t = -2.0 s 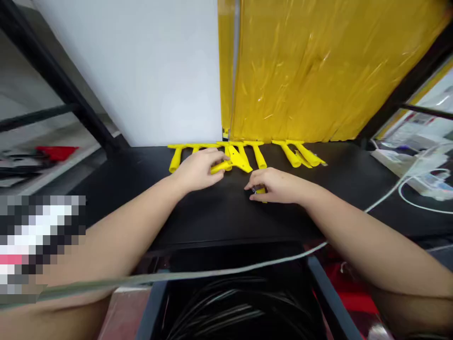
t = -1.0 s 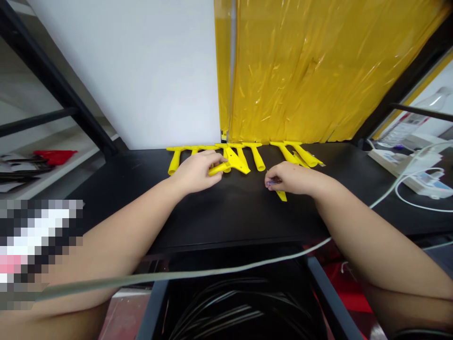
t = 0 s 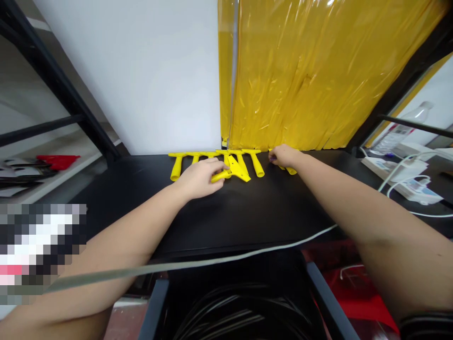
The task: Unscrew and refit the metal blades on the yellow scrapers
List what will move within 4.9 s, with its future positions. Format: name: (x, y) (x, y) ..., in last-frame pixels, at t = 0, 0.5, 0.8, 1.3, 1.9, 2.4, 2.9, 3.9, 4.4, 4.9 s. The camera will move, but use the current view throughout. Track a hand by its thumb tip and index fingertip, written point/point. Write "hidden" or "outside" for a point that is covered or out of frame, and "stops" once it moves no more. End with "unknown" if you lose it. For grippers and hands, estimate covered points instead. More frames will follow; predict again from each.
yellow plastic scraper: (228, 173) (230, 172) (228, 173) (250, 166) (276, 160) stops
left hand: (223, 181)/(227, 173) (224, 181)/(229, 171) (233, 172)/(230, 164) (238, 166)/(230, 161) (240, 183)/(236, 178) (240, 186)/(237, 182) (239, 186)/(237, 183) (234, 187)/(234, 187) (229, 189)/(233, 190) (239, 176)/(237, 174)
right hand: (275, 162)/(271, 163) (276, 153)/(274, 152) (255, 163)/(257, 165) (241, 185)/(246, 177) (266, 163)/(272, 165) (266, 162)/(271, 159) (281, 152)/(281, 152) (259, 165)/(262, 163) (255, 164)/(257, 159) (255, 165)/(260, 166)

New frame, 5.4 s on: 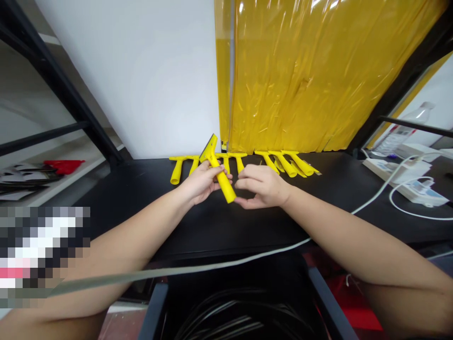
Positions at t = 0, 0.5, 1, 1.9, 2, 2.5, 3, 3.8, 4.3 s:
yellow plastic scraper: (219, 172) (227, 195) (226, 200) stops
yellow clamp plate with metal blade: (208, 147) (251, 195) (250, 204) stops
small dark screwdriver: hidden (278, 148) (250, 169) (244, 176) stops
left hand: (227, 167)/(222, 164) (236, 203)/(236, 196) (236, 205)/(237, 201) stops
right hand: (238, 195)/(236, 191) (271, 152)/(270, 150) (247, 172)/(254, 156) (242, 166)/(247, 164) (242, 166)/(245, 163) (245, 160)/(250, 163) stops

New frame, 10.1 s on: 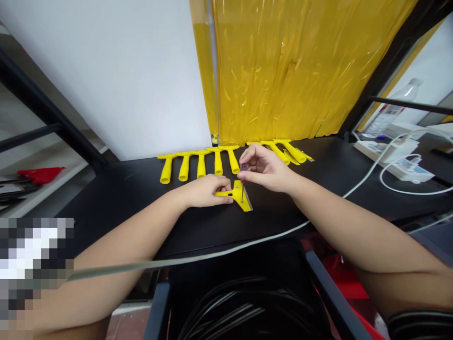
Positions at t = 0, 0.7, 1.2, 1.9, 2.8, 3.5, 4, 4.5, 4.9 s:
small dark screwdriver: (243, 178) (245, 182) (246, 182) (246, 179) (246, 182) (250, 179) (250, 178) (253, 180) (252, 176)
left hand: (234, 202)/(223, 196) (235, 202)/(228, 196) (235, 202)/(230, 196) (234, 202)/(225, 197) (234, 201)/(233, 195) stops
right hand: (239, 180)/(246, 167) (241, 169)/(242, 168) (244, 163)/(245, 171) (245, 154)/(245, 164) (244, 163)/(247, 169) (246, 158)/(244, 176) (248, 159)/(243, 175) (249, 162)/(245, 187) (246, 159)/(251, 182)

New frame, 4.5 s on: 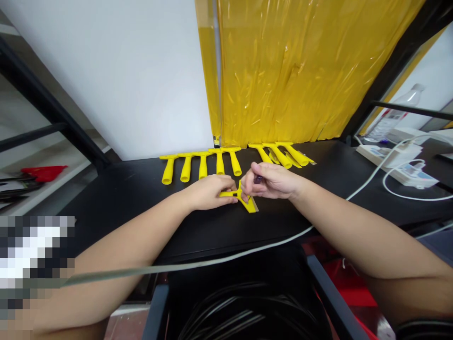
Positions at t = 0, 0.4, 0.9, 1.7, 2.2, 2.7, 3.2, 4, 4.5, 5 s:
yellow plastic scraper: (225, 195) (225, 193) (225, 190) (224, 188) (223, 183) (223, 177) (223, 177) (218, 180) (268, 144) (280, 136)
small dark screwdriver: (256, 182) (255, 178) (261, 162) (253, 172) (253, 171) (253, 170) (253, 170) (250, 170) hidden hidden
left hand: (238, 201)/(235, 197) (238, 201)/(236, 195) (238, 195)/(232, 191) (238, 194)/(234, 189) (234, 188)/(227, 183) (232, 181)/(223, 180) (231, 181)/(223, 180) (233, 162)/(221, 165) (244, 198)/(245, 183) (248, 203)/(255, 193)
right hand: (252, 164)/(247, 189) (250, 161)/(254, 183) (246, 167)/(250, 168) (241, 179)/(242, 178) (247, 176)/(247, 179) (241, 185)/(245, 171) (243, 178)/(243, 175) (234, 181)/(238, 176) (268, 148)/(268, 147) (278, 138)/(281, 137)

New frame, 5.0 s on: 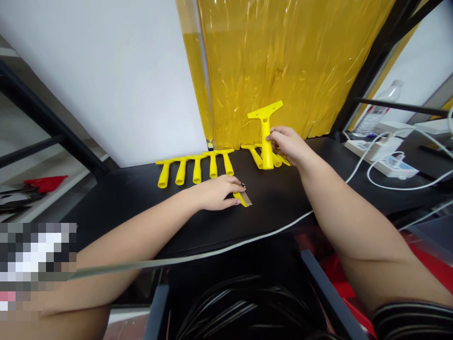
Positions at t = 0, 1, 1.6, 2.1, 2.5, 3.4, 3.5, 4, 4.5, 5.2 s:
yellow plastic scraper: (266, 137) (269, 135) (268, 134) (268, 134) (243, 148) (198, 161) (199, 162) (206, 160) (217, 153) hidden
yellow clamp plate with metal blade: (242, 196) (249, 179) (248, 168) (249, 164) stops
left hand: (240, 202)/(247, 192) (240, 180)/(250, 176) (241, 169)/(250, 163) (242, 157)/(246, 155) (246, 166)/(244, 153) (193, 176)/(193, 168) (194, 176)/(194, 166) (199, 178)/(206, 168) (219, 159)/(222, 151) (252, 167)/(241, 160)
right hand: (264, 139)/(268, 138) (268, 139)/(270, 137) (269, 139)/(268, 138) (267, 139)/(268, 138) (239, 154)/(243, 151) (249, 162)/(248, 164) (251, 162)/(250, 164) (255, 154)/(254, 155) (257, 166)/(257, 161) (257, 166)/(256, 160)

